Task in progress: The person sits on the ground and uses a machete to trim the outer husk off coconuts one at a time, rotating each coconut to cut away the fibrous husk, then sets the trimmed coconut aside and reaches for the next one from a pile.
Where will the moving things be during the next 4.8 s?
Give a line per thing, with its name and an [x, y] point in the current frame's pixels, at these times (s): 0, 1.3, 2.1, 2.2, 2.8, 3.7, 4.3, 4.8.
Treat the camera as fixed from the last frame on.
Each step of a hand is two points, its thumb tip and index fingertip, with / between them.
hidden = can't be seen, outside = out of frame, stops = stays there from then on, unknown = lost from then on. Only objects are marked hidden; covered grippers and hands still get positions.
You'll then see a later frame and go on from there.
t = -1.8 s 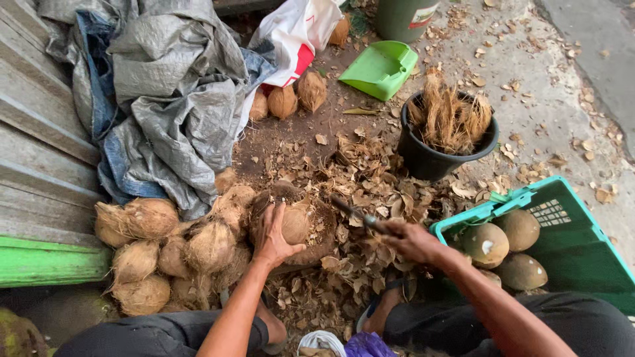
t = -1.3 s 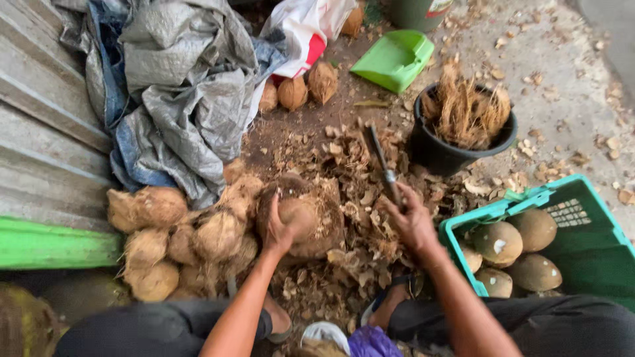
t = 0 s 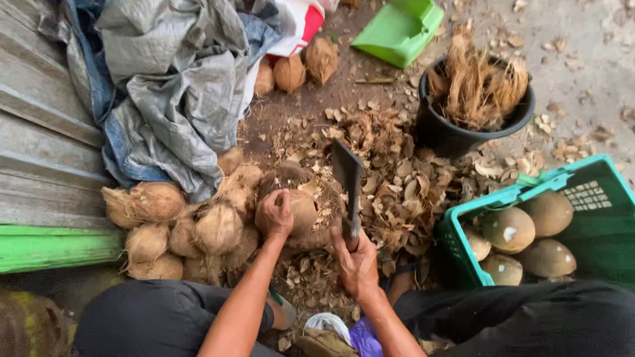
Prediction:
machete with wooden handle: [351, 220] [346, 216] [347, 208] [355, 206] [338, 227] [325, 227] [337, 222] [332, 224]
brown coconut: [293, 211] [279, 213] [290, 207] [291, 206] [292, 209] stops
left hand: [285, 192]/[284, 195] [288, 201]/[271, 193] [282, 183]/[282, 192] [283, 184]/[283, 194] [287, 190]/[283, 192] [287, 193]/[277, 199] stops
right hand: [339, 242]/[340, 251] [335, 233]/[343, 242] [337, 230]/[340, 241] [340, 226]/[343, 240] [324, 237]/[332, 248] [321, 247]/[329, 253] [329, 237]/[341, 245] [327, 244]/[337, 248]

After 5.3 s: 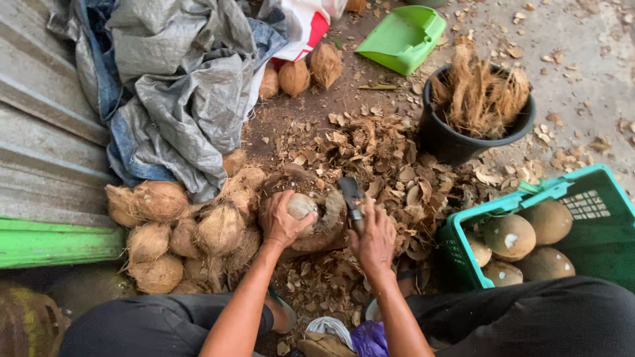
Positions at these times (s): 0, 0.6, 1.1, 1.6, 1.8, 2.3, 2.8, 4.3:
machete with wooden handle: [355, 214] [355, 222] [355, 222] [355, 222] [355, 222] [355, 222] [370, 198] [333, 226]
piece of coconut husk: hidden hidden [325, 211] [410, 176] [477, 103] stops
left hand: [315, 215]/[292, 192] [302, 201]/[292, 186] [301, 186]/[297, 184] [313, 209]/[294, 184] [305, 193]/[286, 192] [296, 189]/[280, 190] [291, 190]/[288, 197] [301, 183]/[296, 190]
right hand: [351, 228]/[368, 199] [315, 210]/[314, 195] [319, 232]/[322, 236] [408, 179]/[400, 172] [466, 123]/[507, 88] [353, 251]/[366, 232] [361, 226]/[364, 227] [335, 247]/[340, 245]

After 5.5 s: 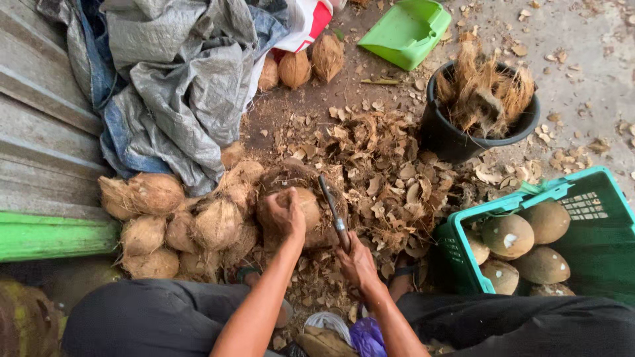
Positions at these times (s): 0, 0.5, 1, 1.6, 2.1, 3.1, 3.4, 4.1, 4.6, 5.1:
machete with wooden handle: [338, 224] [328, 226] [335, 224] [326, 230] [344, 214] [349, 217] [328, 223] [345, 217] [333, 223] [335, 226]
left hand: [291, 186]/[282, 191] [286, 175]/[285, 187] [282, 172]/[280, 187] [285, 179]/[285, 191] [296, 190]/[285, 190] [284, 183]/[287, 187] [290, 183]/[292, 188] [302, 186]/[291, 186] [287, 182]/[288, 191] [285, 184]/[286, 194]
right hand: [336, 247]/[343, 240] [319, 243]/[329, 256] [325, 243]/[328, 252] [329, 247]/[323, 250] [333, 237]/[343, 241] [336, 236]/[343, 251] [320, 236]/[333, 245] [333, 233]/[346, 242] [324, 240]/[332, 253] [323, 241]/[328, 254]

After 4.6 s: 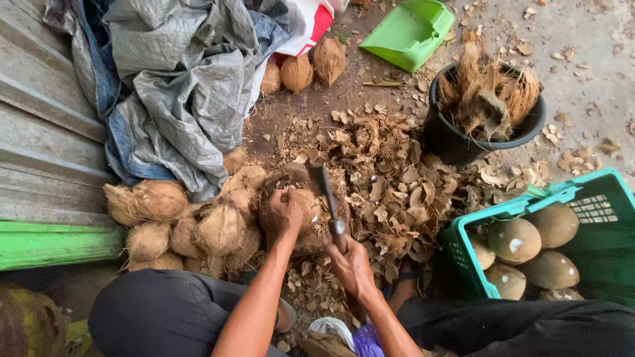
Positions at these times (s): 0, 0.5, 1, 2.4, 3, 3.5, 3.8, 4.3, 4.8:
machete with wooden handle: [336, 226] [339, 230] [333, 230] [336, 229] [334, 229] [356, 215] [338, 226] [337, 224] [339, 230]
left hand: [291, 185]/[292, 194] [289, 188]/[290, 197] [294, 187]/[295, 195] [292, 186]/[292, 191] [294, 187]/[294, 191] [303, 190]/[294, 182] [294, 182]/[294, 187] stops
right hand: [327, 243]/[336, 256] [327, 245]/[332, 257] [334, 247]/[336, 251] [327, 244]/[339, 255] [330, 244]/[331, 247] [347, 229]/[357, 246] [332, 242]/[345, 248] [324, 236]/[338, 251] [330, 235]/[338, 243]

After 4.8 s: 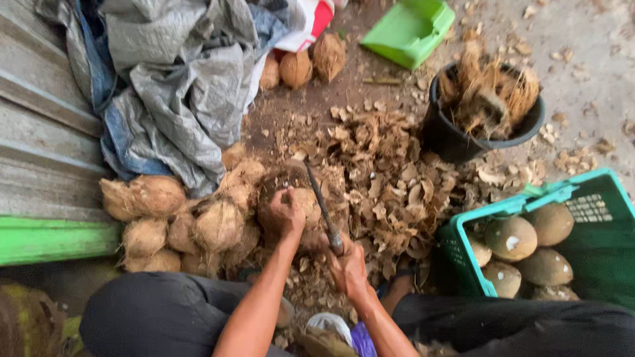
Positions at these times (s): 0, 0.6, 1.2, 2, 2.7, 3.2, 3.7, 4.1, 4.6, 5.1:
machete with wooden handle: [334, 238] [341, 225] [358, 211] [343, 225] [337, 230] [344, 223] [336, 231] [322, 238] [321, 235] [334, 227]
left hand: [292, 186]/[292, 192] [298, 184]/[294, 186] [299, 188]/[294, 189] [294, 189]/[289, 194] [295, 193]/[290, 194] [296, 195]/[289, 198] [287, 197]/[288, 203] [290, 196]/[289, 201] [290, 201]/[286, 203] [300, 205]/[281, 198]
right hand: [325, 243]/[333, 251] [330, 242]/[339, 252] [348, 230]/[352, 234] [330, 233]/[347, 250] [328, 242]/[336, 252] [332, 237]/[343, 252] [322, 241]/[328, 254] [319, 250]/[319, 255] [324, 247]/[319, 248] [326, 241]/[333, 252]

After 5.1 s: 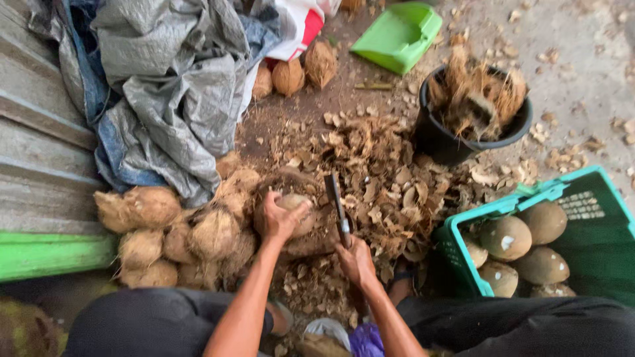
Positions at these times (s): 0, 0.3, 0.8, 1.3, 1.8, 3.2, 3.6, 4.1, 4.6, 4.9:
machete with wooden handle: [343, 225] [343, 224] [342, 233] [324, 235] [328, 229] [324, 220] [319, 226] [326, 230] [318, 242] [317, 237]
brown coconut: [292, 215] [292, 216] [291, 215] [290, 215] [292, 217] [289, 203] [286, 209] [287, 215] [283, 223] [278, 226]
left hand: [304, 202]/[283, 195] [296, 197]/[289, 199] [288, 194]/[286, 200] [288, 195]/[289, 201] [293, 198]/[284, 201] [285, 183]/[285, 187] [281, 186]/[280, 190] [282, 199]/[280, 197] [280, 204]/[277, 203] [285, 211]/[271, 207]
right hand: [335, 241]/[343, 252] [331, 238]/[341, 253] [325, 241]/[332, 258] [318, 251]/[327, 260] [322, 245]/[331, 254] [318, 235]/[328, 246] [315, 239]/[321, 245] [318, 243]/[327, 254] [310, 253]/[317, 251] [308, 248]/[316, 255]

